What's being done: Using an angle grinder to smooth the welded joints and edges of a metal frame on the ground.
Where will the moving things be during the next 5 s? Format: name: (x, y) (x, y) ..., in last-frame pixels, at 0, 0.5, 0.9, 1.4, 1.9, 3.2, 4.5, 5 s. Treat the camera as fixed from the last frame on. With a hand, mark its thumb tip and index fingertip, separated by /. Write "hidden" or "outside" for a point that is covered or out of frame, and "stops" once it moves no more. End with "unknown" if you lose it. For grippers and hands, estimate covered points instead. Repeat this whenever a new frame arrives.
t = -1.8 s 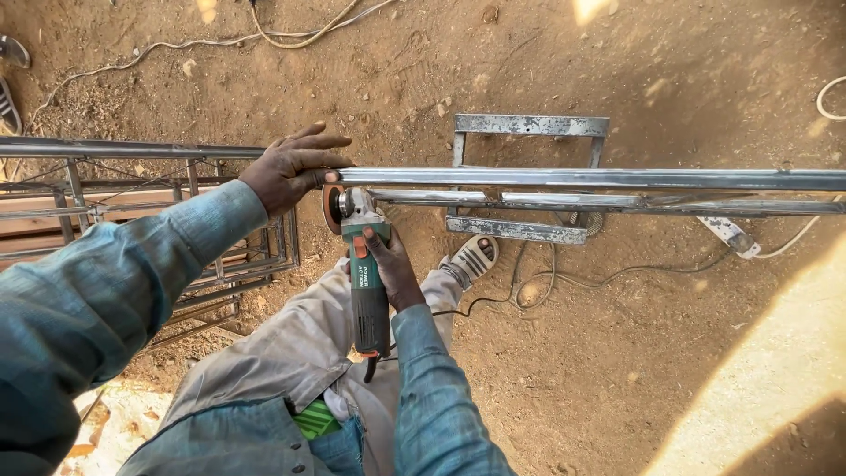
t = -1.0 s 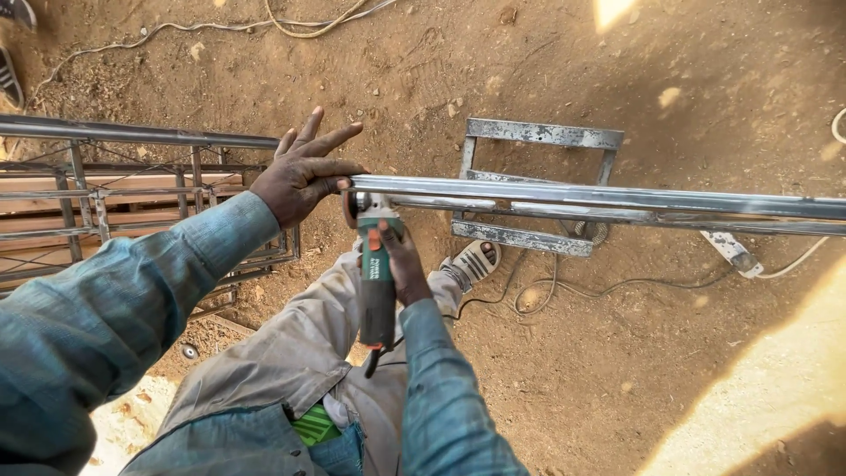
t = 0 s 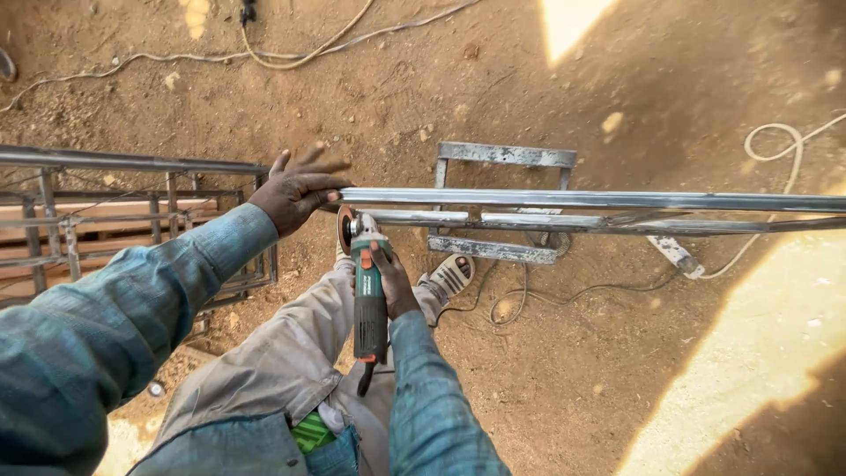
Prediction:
green angle grinder: (368, 282) (451, 370) (423, 438) outside (390, 309) (388, 284) (619, 273) (433, 309)
welded metal tube frame: (588, 212) (579, 204) (540, 200) (543, 207) (553, 202) (584, 195) (556, 192) (582, 209)
left hand: (341, 194)/(353, 180) (342, 183)/(350, 184) (348, 203)/(350, 193) (335, 188)/(346, 186) (342, 175)/(347, 180) (330, 194)/(331, 178) (310, 208)/(325, 191) (304, 229)/(315, 206)
right hand: (368, 242)/(367, 249) (467, 322)/(462, 308) (468, 418)/(454, 377) outside/(469, 431) (440, 301)/(443, 276) (403, 253)/(440, 249) (668, 229)/(702, 247) (415, 274)/(494, 268)

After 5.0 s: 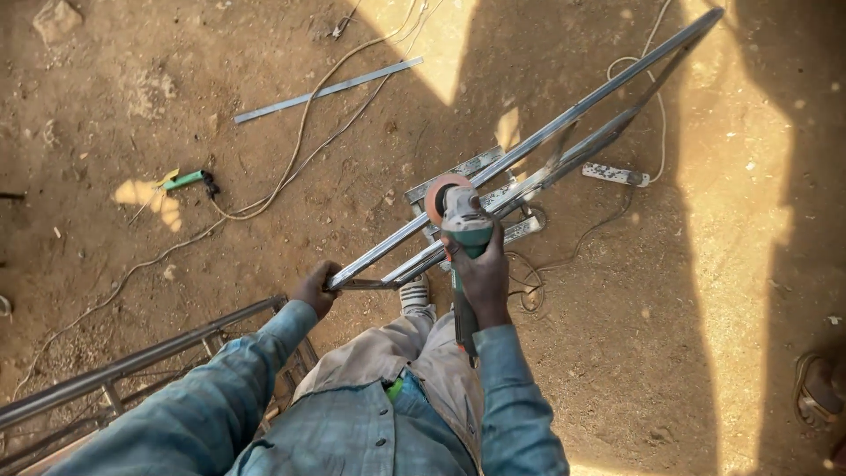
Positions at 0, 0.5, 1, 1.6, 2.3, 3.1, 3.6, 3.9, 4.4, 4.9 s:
green angle grinder: (464, 251) (398, 291) (461, 291) (601, 401) (696, 374) (704, 383) (693, 416) (715, 443) (740, 461) (671, 356)
welded metal tube frame: (522, 165) (514, 170) (502, 181) (514, 184) (528, 218) (496, 212) (482, 223) (499, 221) (536, 224) (407, 273)
left hand: (342, 293)/(342, 271) (357, 293)/(353, 276) (366, 289)/(363, 275) (506, 186)/(484, 197) outside (322, 279)/(324, 268) (425, 254)/(421, 236) (541, 224)/(568, 193) (529, 221)/(509, 226) (329, 319)/(316, 328)
right hand: (440, 229)/(485, 208) (380, 309)/(413, 256) (431, 299)/(479, 264) (595, 379)/(633, 376) (686, 358)/(722, 353) (702, 360)/(732, 353) (696, 380)/(727, 373) (711, 421)/(757, 419) (732, 442)/(769, 447) (655, 341)/(694, 314)

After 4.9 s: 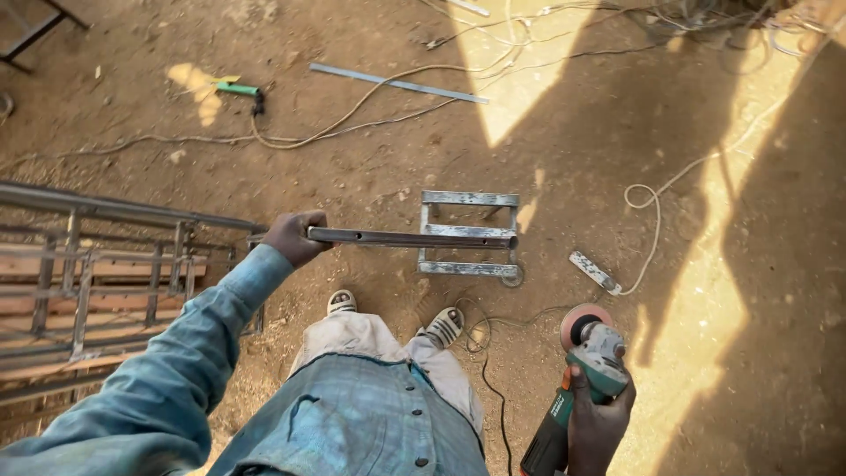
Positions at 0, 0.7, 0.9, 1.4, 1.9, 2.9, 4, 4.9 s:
green angle grinder: (582, 386) (398, 326) (348, 307) (236, 304) (222, 304) (191, 280) (253, 237) (266, 235)
welded metal tube frame: (410, 238) (286, 232) (270, 234) (251, 254) (227, 270) (242, 272) (245, 266) (241, 272)
left hand: (330, 242)/(318, 242) (206, 271)/(207, 270) (189, 292)/(194, 287) (159, 316)/(163, 307) (137, 328)/(137, 321) (160, 331)/(161, 316) (153, 330)/(154, 318) (150, 339)/(152, 324)
right hand: (576, 367)/(612, 364) (379, 315)/(420, 289) (317, 303)/(369, 267) (200, 315)/(253, 265) (188, 319)/(240, 267) (153, 293)/(208, 240) (221, 250)/(266, 202) (237, 251)/(281, 204)

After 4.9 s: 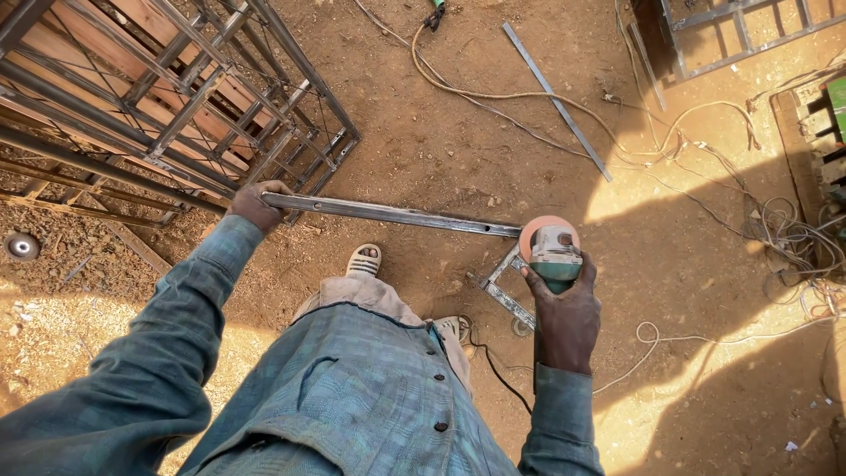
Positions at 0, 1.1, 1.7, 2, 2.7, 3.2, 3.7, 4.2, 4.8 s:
green angle grinder: (554, 271) (521, 265) (445, 255) (507, 266) (490, 275) (394, 266) (298, 253) (248, 242) (261, 241)
welded metal tube frame: (407, 216) (400, 215) (400, 213) (404, 214) (406, 214) (388, 218) (419, 223) stops
right hand: (523, 266)/(580, 252) (489, 268)/(550, 243) (413, 264)/(468, 224) (475, 264)/(530, 244) (457, 279)/(507, 243) (354, 273)/(418, 233) (257, 267)/(328, 221) (203, 262)/(279, 208) (217, 254)/(294, 206)

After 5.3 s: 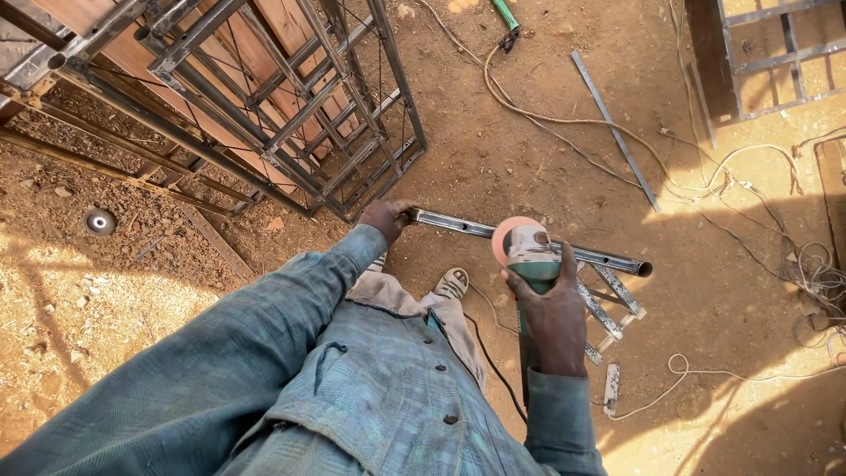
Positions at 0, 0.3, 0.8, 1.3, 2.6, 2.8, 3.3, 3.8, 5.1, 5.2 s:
green angle grinder: (531, 274) (495, 257) (555, 276) (508, 257) (534, 294) (509, 258) (508, 222) (463, 209) (453, 224) (454, 234)
welded metal tube frame: (509, 237) (529, 240) (514, 234) (528, 234) (545, 222) (555, 214) (560, 204) (553, 205) (559, 209) (561, 209)
left hand: (410, 218)/(420, 207) (409, 218)/(419, 206) (410, 214)/(418, 203) (408, 212)/(418, 200) (466, 180)/(449, 191) (478, 168)/(465, 155) (476, 160)/(462, 116) (475, 165)/(447, 147) (477, 163)/(452, 155) (475, 162)/(452, 154)
right hand: (503, 270)/(568, 242) (465, 268)/(522, 229) (526, 273)/(585, 250) (478, 258)/(539, 227) (515, 284)/(556, 276) (486, 259)/(518, 246) (493, 224)/(521, 214) (449, 219)/(479, 196) (430, 212)/(457, 199) (439, 207)/(459, 201)

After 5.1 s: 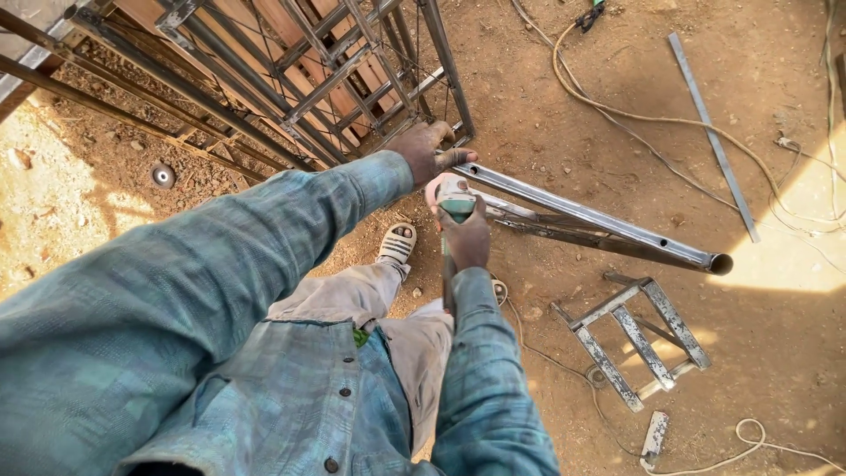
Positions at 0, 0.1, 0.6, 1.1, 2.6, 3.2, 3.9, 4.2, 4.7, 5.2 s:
green angle grinder: (453, 225) (454, 237) (492, 259) (497, 263) outside outside outside outside outside (755, 454)
welded metal tube frame: (575, 225) (577, 225) (574, 226) (578, 225) outside outside outside outside outside outside
left hand: (476, 156)/(455, 144) (473, 155)/(454, 143) (473, 158)/(452, 148) (473, 159)/(451, 149) outside outside outside outside outside outside
right hand: (426, 208)/(466, 196) (438, 203)/(468, 199) (503, 210)/(529, 221) (506, 215)/(534, 227) outside outside outside outside outside (757, 436)/(784, 445)

